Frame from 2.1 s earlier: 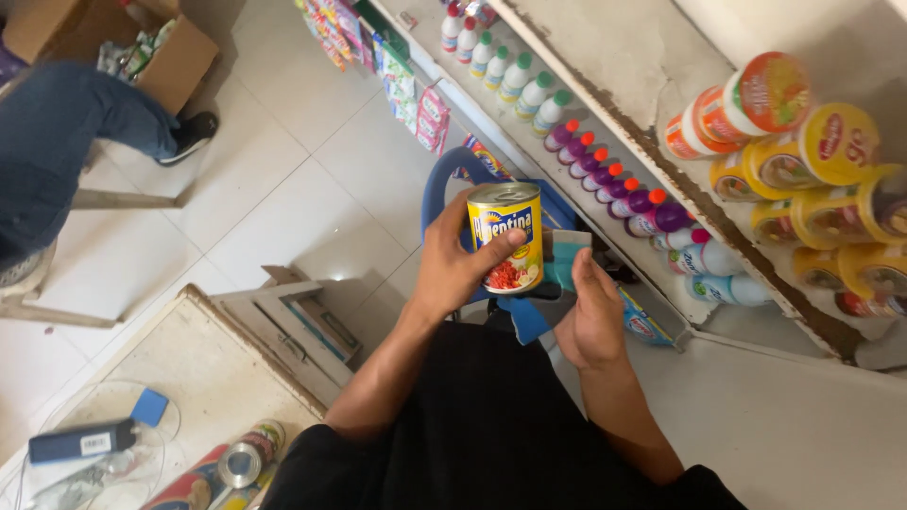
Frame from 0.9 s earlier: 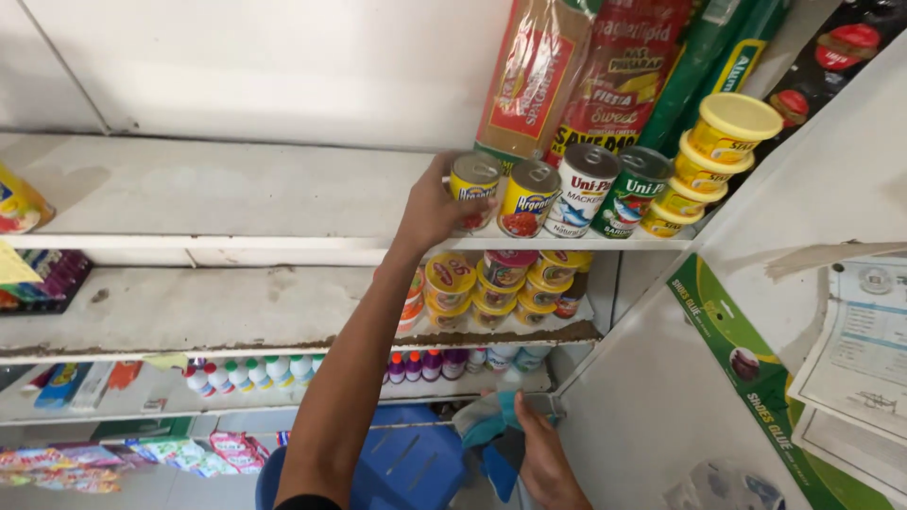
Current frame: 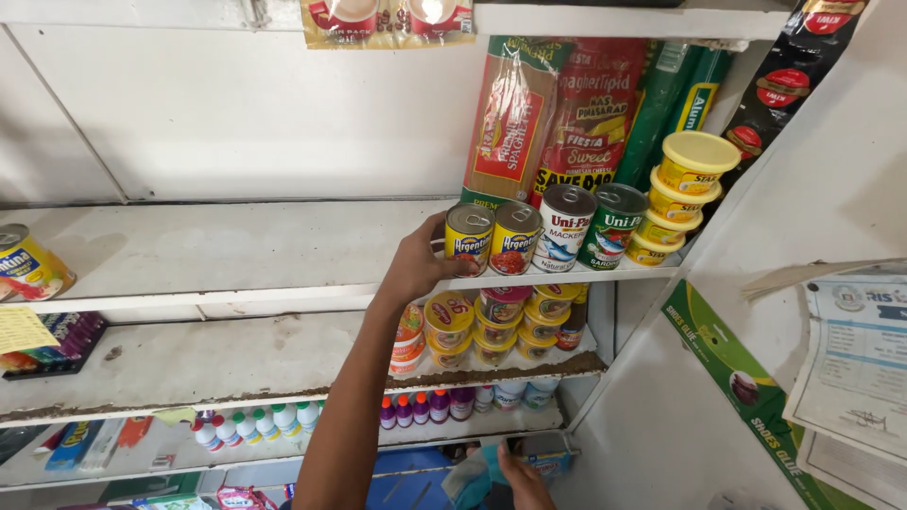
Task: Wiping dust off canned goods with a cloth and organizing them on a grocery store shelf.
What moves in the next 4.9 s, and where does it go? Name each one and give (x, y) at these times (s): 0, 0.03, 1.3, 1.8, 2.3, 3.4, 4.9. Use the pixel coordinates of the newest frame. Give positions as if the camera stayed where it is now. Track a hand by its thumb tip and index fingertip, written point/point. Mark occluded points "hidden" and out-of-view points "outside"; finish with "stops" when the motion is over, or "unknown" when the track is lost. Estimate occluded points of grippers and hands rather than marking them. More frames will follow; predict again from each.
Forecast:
yellow Argentina can: (468, 239) (468, 239) (455, 225) (447, 220) (438, 222) hidden hidden
teal, grey and blue cloth: (479, 479) (476, 480) hidden hidden (470, 420) outside outside
left hand: (472, 274)/(457, 218) (472, 274)/(456, 218) (471, 268)/(438, 199) (469, 255)/(432, 201) (440, 259)/(385, 204) outside outside

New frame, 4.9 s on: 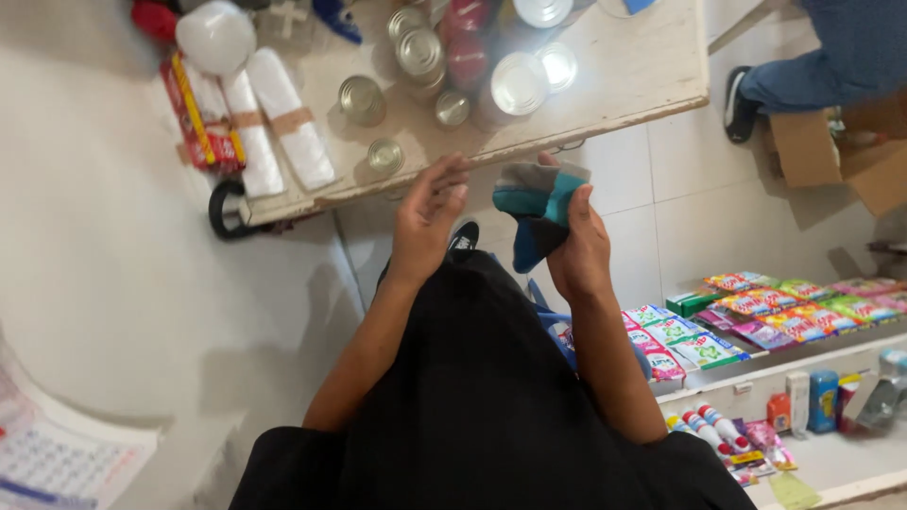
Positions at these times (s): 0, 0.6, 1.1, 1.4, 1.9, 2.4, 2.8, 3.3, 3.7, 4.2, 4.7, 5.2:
teal, grey and blue cloth: (539, 210) (444, 140) (428, 127) (427, 118) (438, 113) (451, 111) (486, 125) (551, 169) (622, 251) (621, 252) (613, 249) (603, 264)
red can with gold lid: (361, 101) (361, 101) (361, 101) (361, 101) (401, 90) (396, 86) (377, 86) (509, 157) (564, 243) (563, 247) (552, 248) (546, 246)
small orange can: (383, 157) (383, 157) (408, 131) (419, 123) (424, 86) stops
left hand: (466, 189)/(460, 154) (387, 140)/(352, 97) (403, 141)/(391, 99) (411, 133)/(408, 91) (394, 107)/(370, 52) (401, 98)/(371, 54) (395, 95)/(356, 52) (520, 170)/(511, 103) (584, 272)/(600, 198) (589, 269)/(602, 207) (579, 270)/(590, 205) (571, 271)/(588, 203)
right hand: (596, 185)/(548, 152) (477, 107)/(447, 101) (459, 88)/(429, 100) (457, 77)/(426, 94) (465, 71)/(436, 99) (479, 74)/(449, 100) (530, 99)/(498, 92) (582, 178)/(560, 121) (632, 271)/(639, 209) (616, 267)/(627, 210) (616, 266)/(613, 203) (604, 281)/(621, 203)

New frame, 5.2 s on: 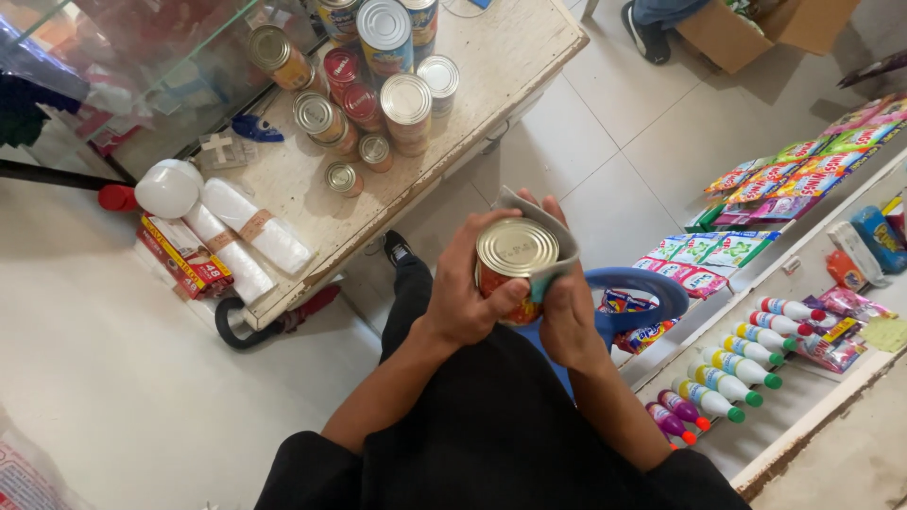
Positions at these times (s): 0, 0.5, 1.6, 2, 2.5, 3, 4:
teal, grey and blue cloth: (556, 266) (514, 295) (518, 300) (515, 308) (497, 267) (422, 199) (621, 371)
red can with gold lid: (514, 265) (498, 247) (506, 243) (508, 236) (498, 206) (415, 152) (603, 324)
left hand: (531, 287)/(517, 213) (516, 267)/(499, 201) (542, 265)/(502, 197) (541, 260)/(500, 181) (518, 222)/(490, 127) (419, 151)/(407, 84) (623, 351)/(609, 247)
right hand: (561, 285)/(544, 199) (533, 299)/(540, 210) (547, 274)/(548, 200) (542, 280)/(547, 203) (523, 242)/(560, 180) (437, 175)/(477, 119) (666, 358)/(673, 277)

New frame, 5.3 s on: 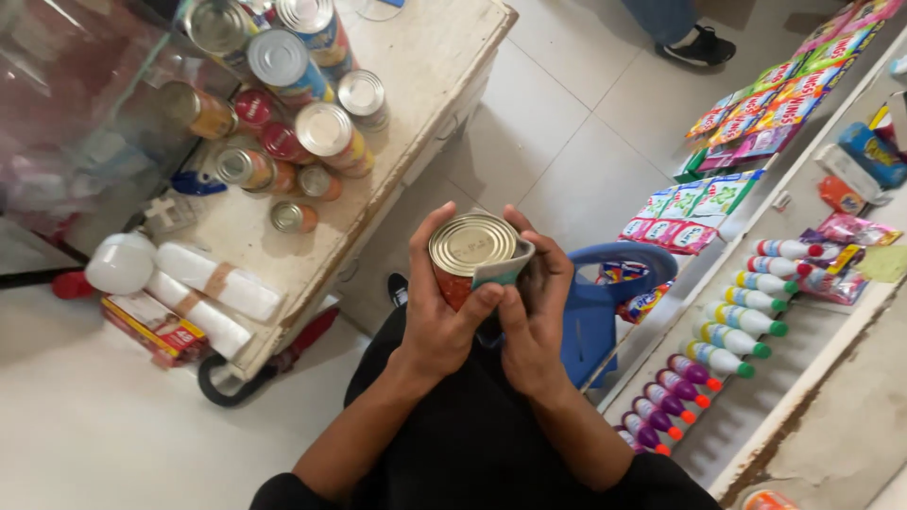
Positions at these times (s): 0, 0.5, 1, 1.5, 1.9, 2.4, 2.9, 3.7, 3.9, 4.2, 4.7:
teal, grey and blue cloth: (503, 272) (498, 246) (535, 191) (546, 158) (524, 127) (501, 118) (384, 199) (329, 247) (379, 215) (337, 245) (400, 227)
red can with gold lid: (471, 258) (465, 242) (498, 175) (511, 151) (489, 154) (469, 164) (350, 167) (299, 206) (324, 226) (309, 203) (339, 222)
left hand: (513, 295)/(454, 210) (497, 277)/(442, 195) (523, 204)/(458, 137) (539, 171)/(473, 117) (509, 168)/(449, 119) (485, 179)/(424, 126) (359, 197)/(311, 136) (276, 244)/(276, 156) (307, 256)/(298, 171) (287, 239)/(276, 157) (378, 258)/(318, 162)
right hand: (500, 290)/(527, 232) (503, 256)/(490, 200) (536, 203)/(530, 140) (559, 152)/(525, 98) (535, 135)/(500, 94) (516, 126)/(469, 112) (388, 195)/(388, 120) (329, 262)/(365, 174) (358, 248)/(373, 154) (333, 269)/(374, 185) (380, 242)/(389, 168)

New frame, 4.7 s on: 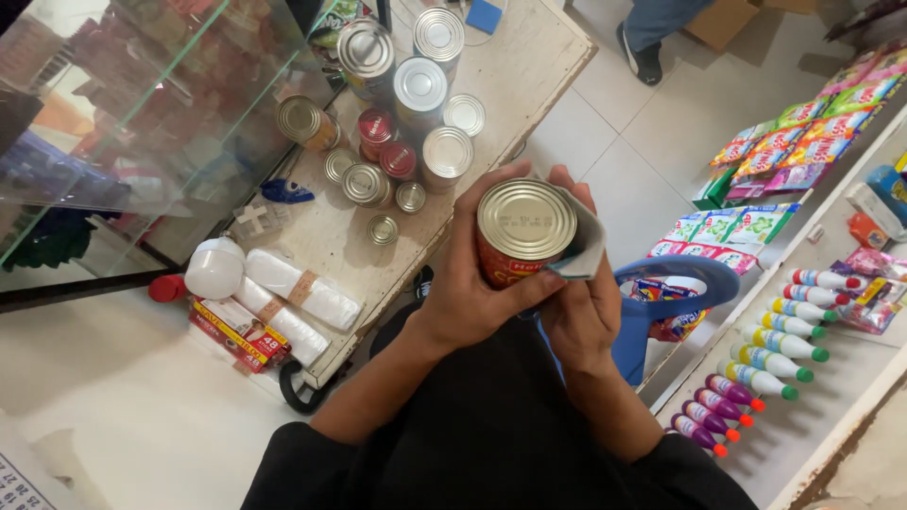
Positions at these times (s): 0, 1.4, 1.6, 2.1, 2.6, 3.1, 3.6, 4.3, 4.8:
teal, grey and blue cloth: (581, 249) (515, 147) (512, 142) (523, 130) (502, 144) (536, 239) (681, 267) (686, 316) (662, 334)
red can with gold lid: (523, 235) (462, 179) (463, 173) (472, 163) (445, 175) (485, 228) (615, 285) (641, 305) (655, 312)
left hand: (562, 281)/(511, 167) (513, 207)/(427, 144) (510, 201)/(427, 137) (521, 195)/(435, 128) (493, 211)/(406, 129) (525, 266)/(459, 174) (632, 321)/(588, 222) (669, 342)/(614, 246) (709, 401)/(620, 243)
right hand: (555, 262)/(576, 184) outside outside outside (587, 27)/outside (647, 250)/(630, 202) (635, 321)/(650, 261) (667, 334)/(658, 313) (653, 349)/(659, 338)

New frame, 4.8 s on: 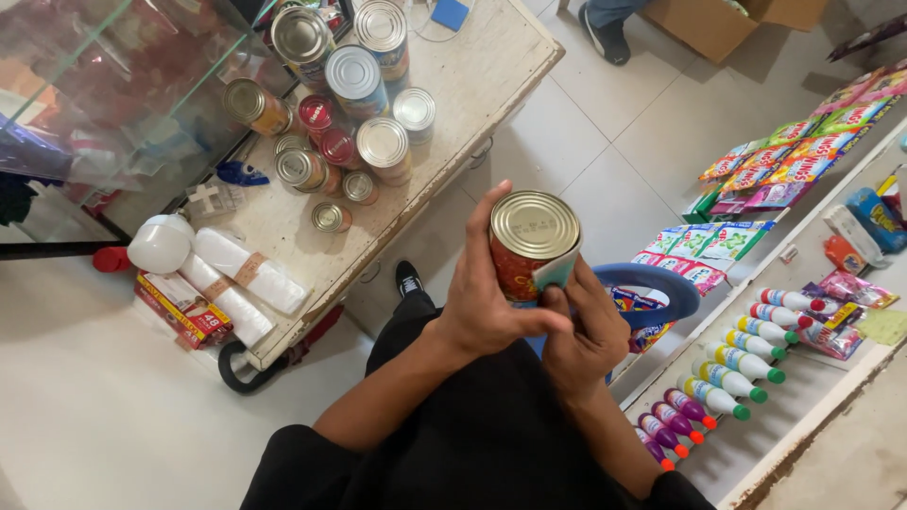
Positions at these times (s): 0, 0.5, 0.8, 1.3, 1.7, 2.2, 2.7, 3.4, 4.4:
teal, grey and blue cloth: (557, 272) (540, 271) (525, 271) (529, 321) (541, 326) (530, 294) (483, 278) (404, 263) (407, 255)
red can with gold lid: (533, 244) (524, 233) (501, 231) (514, 277) (537, 283) (500, 259) (449, 254) (330, 258) (343, 251)
left hand: (576, 318)/(507, 185) (567, 270)/(504, 184) (538, 273)/(484, 178) (546, 339)/(494, 215) (529, 320)/(522, 222) (511, 295)/(478, 204) (450, 292)/(429, 208) (359, 288)/(291, 230) (367, 278)/(310, 222)
right hand: (549, 286)/(555, 276) (540, 327)/(549, 305) outside/(670, 490) (556, 362)/(591, 255) (548, 326)/(564, 262) (509, 312)/(531, 276) (468, 303)/(497, 223) (397, 292)/(382, 243) (366, 280)/(383, 191)

